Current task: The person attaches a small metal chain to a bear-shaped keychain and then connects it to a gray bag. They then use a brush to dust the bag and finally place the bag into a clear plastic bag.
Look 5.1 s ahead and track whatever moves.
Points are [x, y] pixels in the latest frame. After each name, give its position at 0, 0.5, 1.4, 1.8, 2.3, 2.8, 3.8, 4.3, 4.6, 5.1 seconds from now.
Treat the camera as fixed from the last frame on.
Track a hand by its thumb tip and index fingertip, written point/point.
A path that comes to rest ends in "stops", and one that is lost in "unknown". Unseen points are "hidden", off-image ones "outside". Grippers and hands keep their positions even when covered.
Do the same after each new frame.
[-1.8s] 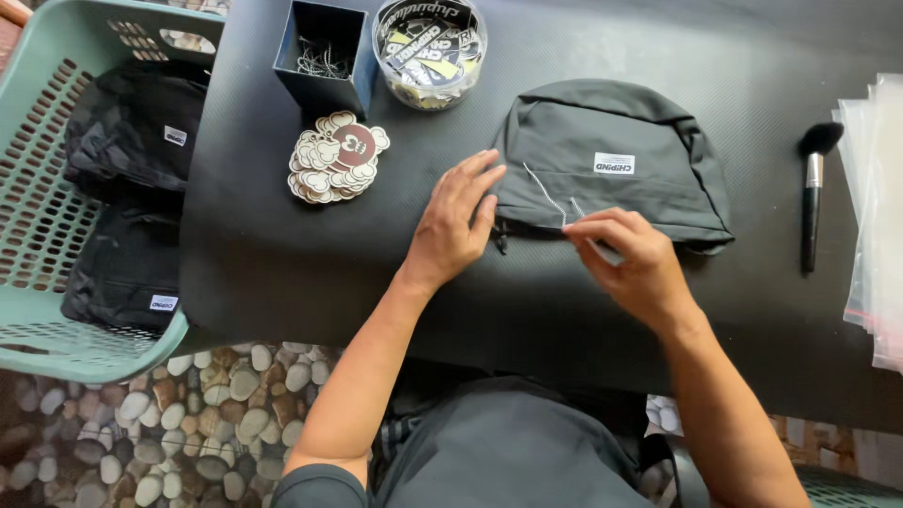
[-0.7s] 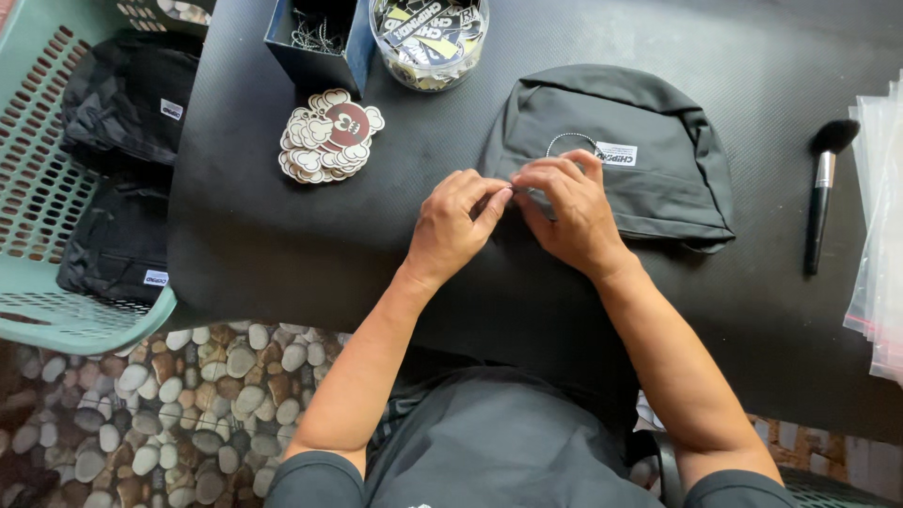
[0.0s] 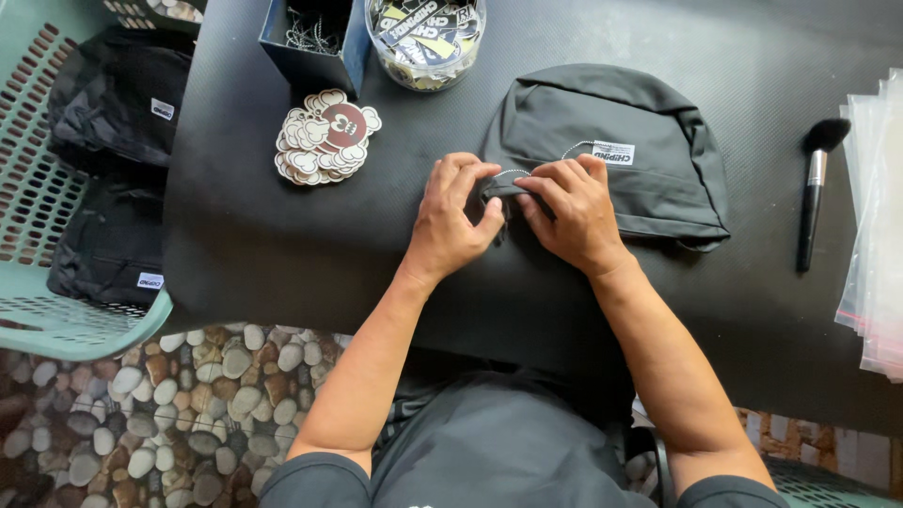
small metal ball chain: [550, 164] [550, 159] [554, 157] [556, 162] [551, 161] [555, 164] [558, 186] [566, 209] [564, 220] [564, 218]
left hand: [498, 199]/[498, 171] [490, 197]/[487, 189] [502, 201]/[489, 195] [499, 204]/[487, 205] [495, 206]/[493, 196] [494, 205]/[493, 201] [487, 217]/[480, 215] [488, 214]/[494, 209] stops
right hand: [519, 193]/[521, 182] [525, 178]/[525, 179] [519, 184]/[525, 177] [524, 185]/[529, 179] [522, 187]/[522, 180] [520, 190]/[523, 185] [541, 212]/[537, 190] [552, 222]/[551, 218] [541, 230]/[550, 230] [529, 226]/[532, 221]

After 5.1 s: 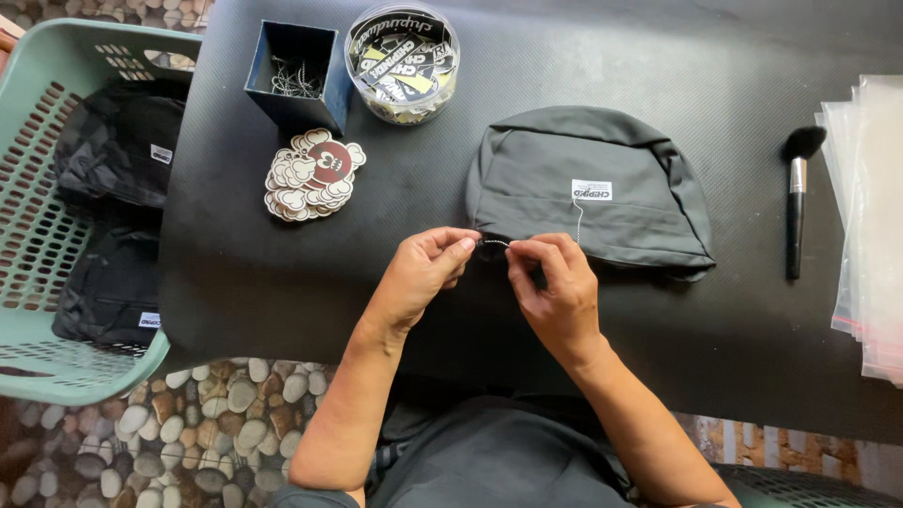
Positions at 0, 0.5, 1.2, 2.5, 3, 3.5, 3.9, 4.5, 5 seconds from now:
small metal ball chain: [543, 241] [540, 246] [551, 223] [544, 235] [537, 234] [534, 235] [533, 238] [530, 239] [539, 241]
right hand: [510, 250]/[512, 245] [504, 256]/[503, 254] [485, 242]/[490, 228] [506, 237]/[496, 223] [498, 236]/[497, 230] [487, 236]/[486, 235] [485, 241]/[483, 238] [483, 243]/[485, 241] [475, 243]/[478, 242]

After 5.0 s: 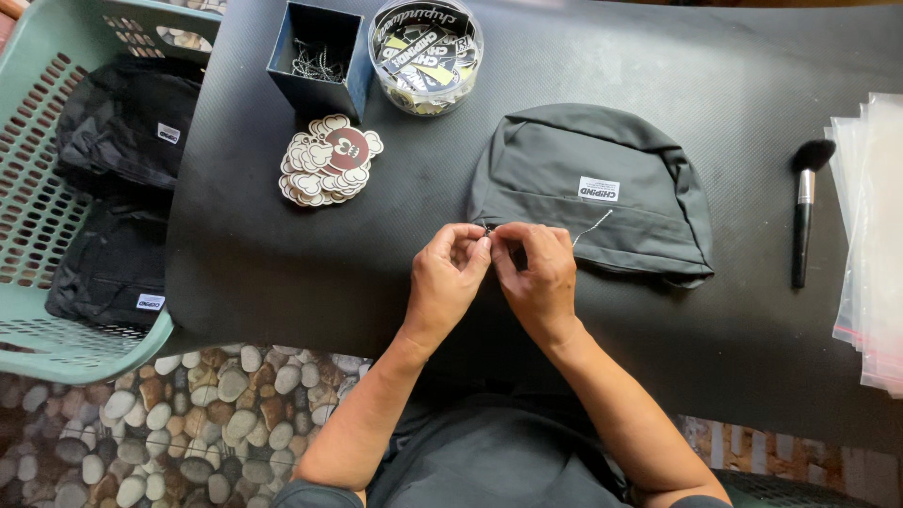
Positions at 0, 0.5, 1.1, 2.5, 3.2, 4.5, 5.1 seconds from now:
small metal ball chain: [557, 237] [558, 238] [506, 238] [509, 220] stops
maroon and white bear-shaped keychain: [347, 148] [347, 148] [347, 148] [347, 148] [347, 148] [334, 133] [334, 141]
left hand: [486, 243]/[483, 235] [476, 238]/[481, 224] [461, 212]/[462, 210] [497, 167]/[484, 151] [386, 153]/[358, 123] [366, 136]/[272, 89] [364, 154]/[316, 130]
right hand: [493, 237]/[496, 235] [488, 238]/[493, 237] [534, 244]/[534, 235] [536, 166]/[538, 148] [534, 176]/[548, 145] [531, 178]/[538, 157] [532, 178]/[537, 156]

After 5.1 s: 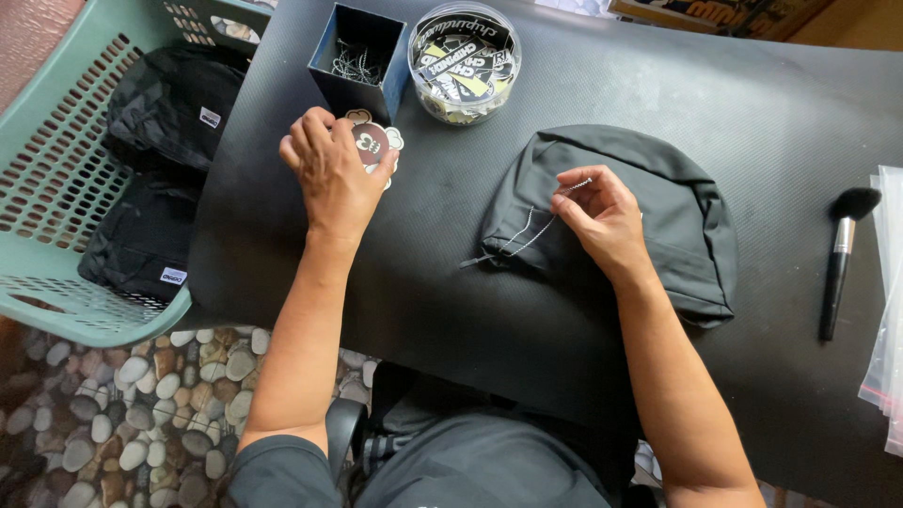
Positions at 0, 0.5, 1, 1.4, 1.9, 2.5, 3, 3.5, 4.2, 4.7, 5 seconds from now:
maroon and white bear-shaped keychain: [365, 143] [362, 143] [349, 143] [339, 120] [521, 152] [559, 147] [558, 139] [568, 153] [568, 157] [558, 143] [564, 148]
left hand: [394, 158]/[349, 130] [389, 151]/[338, 109] [344, 128]/[312, 94] [320, 105]/[311, 96] [505, 140]/[495, 144] [536, 139]/[526, 130] [539, 146]/[525, 145] [550, 157]/[535, 154] [550, 159]/[537, 155] [542, 155]/[545, 150] [558, 176]/[557, 147]

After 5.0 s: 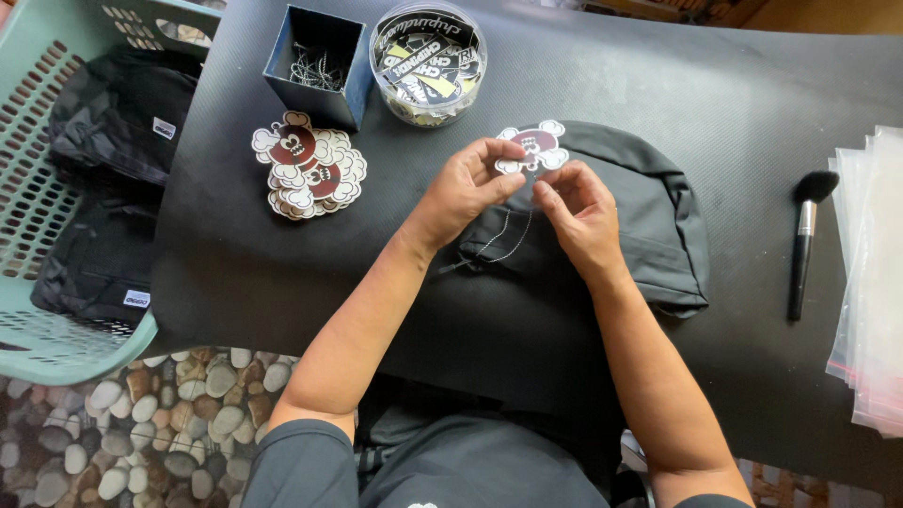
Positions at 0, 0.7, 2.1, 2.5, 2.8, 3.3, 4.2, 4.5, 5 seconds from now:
maroon and white bear-shaped keychain: [532, 148] [551, 160] [549, 164] [552, 160] [551, 159] [550, 191] [523, 194] stops
left hand: [528, 177]/[526, 147] [528, 169]/[539, 157] [543, 190]/[548, 173] [540, 177]/[540, 176] [542, 181]/[547, 175] [544, 184]/[548, 186] [516, 239]/[485, 227] [498, 232]/[483, 235] [511, 213]/[507, 210]
right hand: [537, 185]/[542, 180] [546, 179]/[550, 177] [544, 176]/[548, 174] [545, 180]/[547, 180] [546, 185]/[548, 184] [588, 165]/[594, 154] [528, 196]/[537, 199] stops

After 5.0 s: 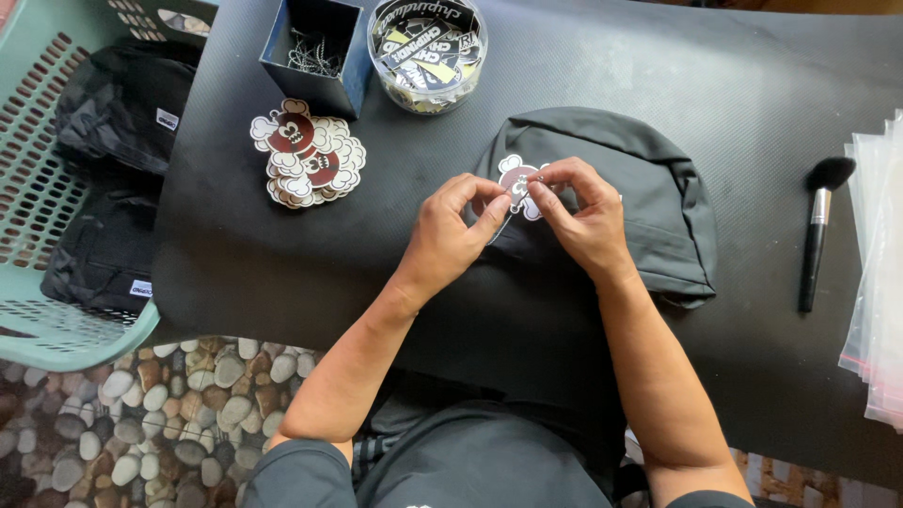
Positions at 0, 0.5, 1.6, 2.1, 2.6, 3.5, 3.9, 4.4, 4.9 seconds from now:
small metal ball chain: [506, 216] [520, 200] [525, 200] [518, 200] [514, 201] [522, 218] [534, 220] [536, 222] [528, 216]
maroon and white bear-shaped keychain: [521, 186] [523, 184] [520, 183] [493, 230] [499, 231] [489, 231] [496, 231] [500, 226] [499, 223]
left hand: [510, 201]/[506, 197] [524, 203]/[523, 196] [520, 204]/[532, 191] [513, 217]/[521, 194] [514, 208]/[519, 206] [529, 230]/[533, 221] [528, 234]/[530, 228] [525, 226]/[526, 217] [515, 223]/[511, 216]
right hand: [530, 185]/[536, 180] [532, 188]/[534, 185] [533, 190]/[537, 191] [515, 201]/[521, 197] [524, 201]/[522, 198] [541, 222]/[529, 226] [560, 213]/[542, 213] [557, 237]/[546, 236] [537, 235]/[526, 209]

